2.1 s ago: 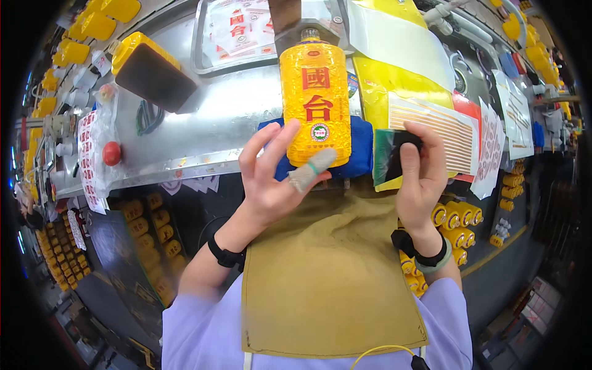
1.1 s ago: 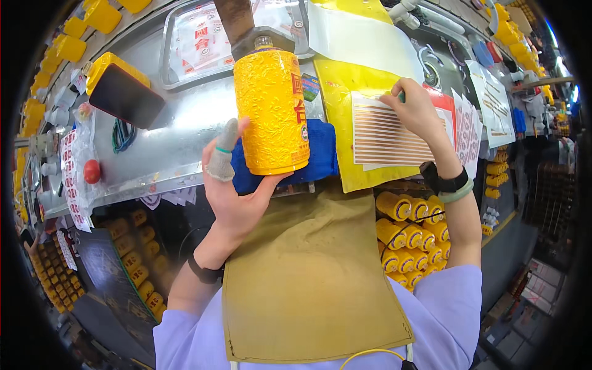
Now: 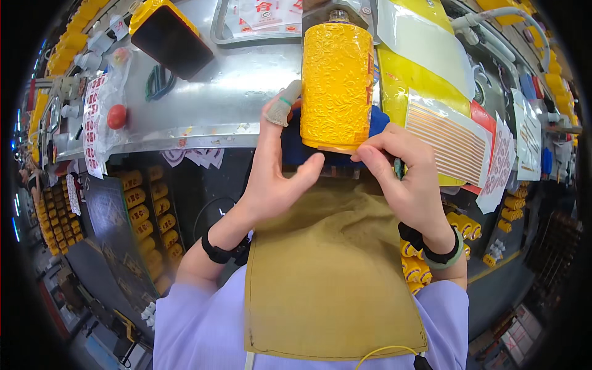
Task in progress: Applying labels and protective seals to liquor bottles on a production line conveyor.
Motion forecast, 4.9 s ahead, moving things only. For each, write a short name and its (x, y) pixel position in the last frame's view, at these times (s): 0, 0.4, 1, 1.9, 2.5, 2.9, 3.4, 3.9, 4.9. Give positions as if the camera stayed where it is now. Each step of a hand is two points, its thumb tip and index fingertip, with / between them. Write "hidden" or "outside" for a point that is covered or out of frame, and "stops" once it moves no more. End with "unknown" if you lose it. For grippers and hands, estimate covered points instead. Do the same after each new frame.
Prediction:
green and black squeegee: (399, 168) (402, 166) (404, 166) (404, 166) (407, 173) (395, 169) (406, 165) (406, 167) (413, 170)
thin gold decal strip: (339, 149) (341, 146) (343, 145) (340, 142) (334, 146) (314, 142) (324, 139) (331, 141) (341, 143)
left hand: (320, 154)/(297, 88) (323, 145)/(298, 87) (321, 155)/(324, 147) (329, 155)/(316, 138) (323, 151)/(297, 89) (301, 144)/(284, 91) (317, 145)/(292, 91) (325, 165)/(312, 141) (320, 156)/(310, 143)
right hand: (361, 153)/(363, 155) (366, 151)/(371, 152) (367, 151)/(370, 152) (367, 153)/(369, 152) (367, 158)/(371, 158) (350, 157)/(353, 154) (366, 154)/(370, 153) (367, 155)/(370, 153) (373, 157)/(376, 156)

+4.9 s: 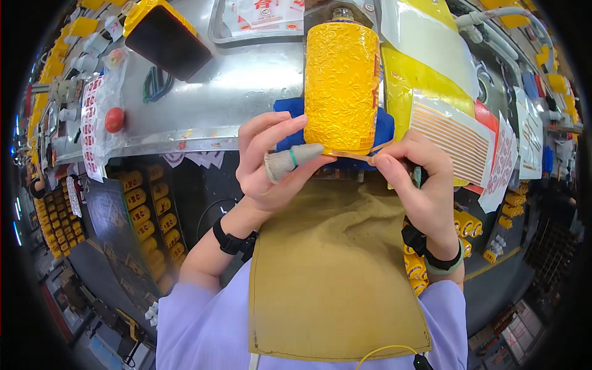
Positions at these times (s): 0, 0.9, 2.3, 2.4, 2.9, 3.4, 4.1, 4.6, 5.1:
green and black squeegee: (418, 175) (412, 185) (411, 169) (412, 168) (412, 165) (414, 165) (415, 166) (414, 169) (420, 177)
left hand: (324, 159)/(314, 147) (345, 172)/(311, 113) (329, 163)/(317, 144) (322, 155)/(323, 147) (314, 154)/(334, 147) (323, 151)/(321, 141) (316, 149)/(327, 148) (322, 150)/(329, 151) (317, 153)/(324, 150)
right hand: (378, 161)/(381, 160) (366, 172)/(369, 169) (373, 158)/(374, 157) (373, 157)/(375, 157) (377, 153)/(380, 154) (379, 154)/(384, 155) (379, 153)/(383, 155) (378, 156)/(383, 157) (379, 162)/(384, 163)

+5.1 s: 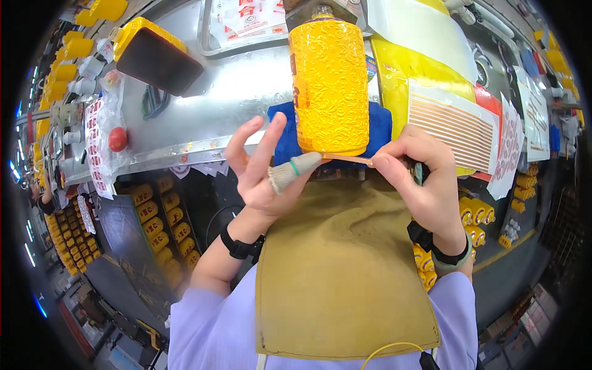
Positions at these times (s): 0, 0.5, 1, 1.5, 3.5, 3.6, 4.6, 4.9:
green and black squeegee: (419, 172) (421, 162) (413, 163) (413, 159) (396, 156) (396, 156) (412, 159) (437, 163)
thin gold decal strip: (348, 158) (352, 154) (343, 154) (359, 152) (342, 153) (342, 153) (350, 151) (346, 152)
left hand: (314, 155)/(318, 153) (312, 160)/(319, 152) (318, 153)/(314, 152) (327, 159)/(336, 159) (321, 150)/(318, 138) (319, 150)/(321, 143) (323, 154)/(332, 153) (334, 154)/(330, 156)
right hand: (375, 160)/(381, 161) (383, 151)/(388, 153) (375, 153)/(380, 155) (377, 148)/(382, 150) (351, 148)/(370, 142) (351, 149)/(370, 143) (382, 136)/(385, 140) (419, 137)/(414, 142)

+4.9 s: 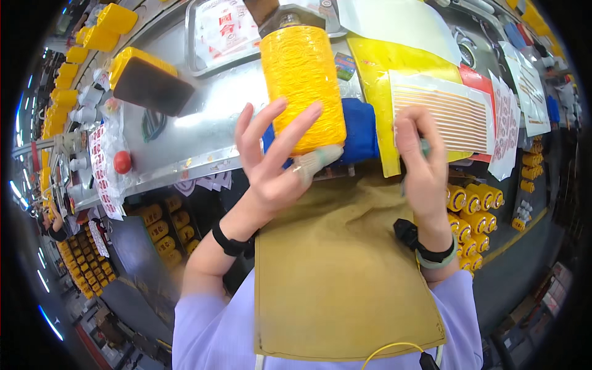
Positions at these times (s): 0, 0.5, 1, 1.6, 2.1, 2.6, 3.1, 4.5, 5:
green and black squeegee: (423, 148) (440, 159) (447, 154) (411, 136) (498, 77) (404, 4) (377, 28) hidden hidden
thin gold decal strip: (331, 150) (325, 151) (335, 150) (325, 155) (316, 159) (321, 161) (320, 161) (320, 155) hidden
blank white backing sheet: (398, 26) (398, 26) (398, 26) (398, 26) (398, 26) (398, 26) (406, 18) (553, 191) hidden
left hand: (320, 153)/(315, 156) (319, 152)/(305, 163) (321, 151)/(321, 156) (336, 152)/(336, 150) (323, 148)/(277, 85) (317, 153)/(278, 86) (323, 152)/(283, 87) (319, 147)/(269, 86) (337, 150)/(293, 123)
right hand: (399, 124)/(397, 130) (443, 106)/(432, 110) (459, 97)/(440, 101) (389, 120)/(383, 123) (482, 69)/(485, 71) (384, 14)/(389, 11) (374, 27)/(378, 23) (509, 168)/(510, 163) (481, 145)/(481, 139)

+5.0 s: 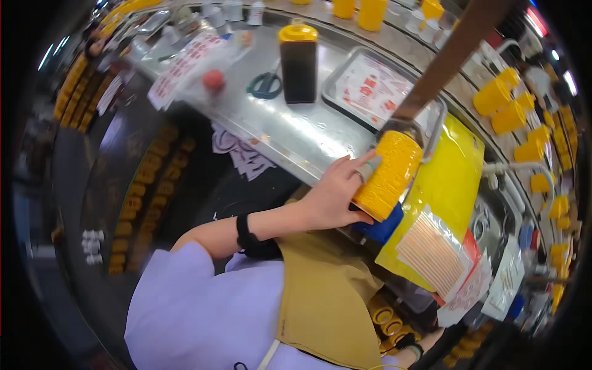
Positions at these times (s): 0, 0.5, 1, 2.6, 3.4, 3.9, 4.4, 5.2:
green and black squeegee: hidden hidden hidden (422, 261) (443, 240) (456, 224) (401, 221) (394, 205)
small calligraphy decal: hidden hidden hidden hidden hidden (439, 192) (393, 187) (382, 190)
left hand: (366, 220)/(358, 184) (312, 200)/(318, 174) (242, 177)/(243, 170) (368, 210)/(379, 155) (348, 204)/(369, 158) (355, 210)/(370, 158) (382, 191)/(378, 144) (362, 164)/(368, 139)
right hand: (442, 294)/(445, 291) (483, 292)/(486, 289) (536, 217)/(538, 208) (415, 242)/(412, 241) (477, 210)/(483, 210) (436, 208)/(440, 200) (378, 202)/(401, 195) (376, 189)/(390, 187)

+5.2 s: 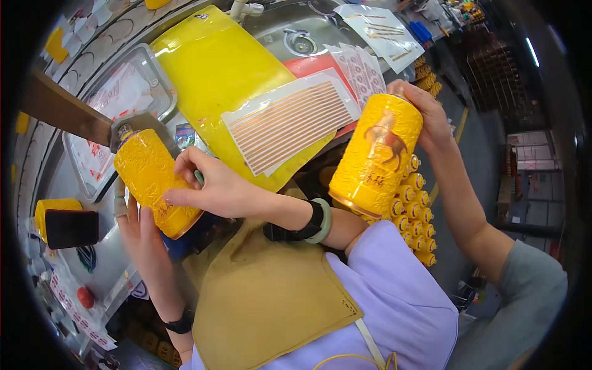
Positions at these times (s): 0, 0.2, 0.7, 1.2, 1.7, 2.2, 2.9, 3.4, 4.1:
green and black squeegee: (199, 177) (214, 170) (274, 201) (260, 201) (265, 204) (290, 178) (285, 177) (292, 184) (291, 167)
yellow bottle with gold horse: (377, 155) (377, 155) (377, 155) (395, 206) (382, 205) (344, 208) (241, 200) (243, 197) (254, 196)
left hand: (146, 205)/(128, 180) (125, 206)/(107, 182) (285, 214)/(267, 143) (387, 190)/(369, 193) (362, 170)/(387, 198) (297, 166)/(323, 175) (186, 193)/(236, 173) (191, 193)/(240, 175) (202, 191)/(243, 167)
right hand: (171, 202)/(178, 175) (181, 178)/(186, 173) (300, 154)/(286, 150) (412, 141)/(401, 152) (415, 139)/(399, 148) (432, 135)/(425, 133) (283, 168)/(278, 141) (292, 175)/(286, 150) (291, 152)/(282, 126)

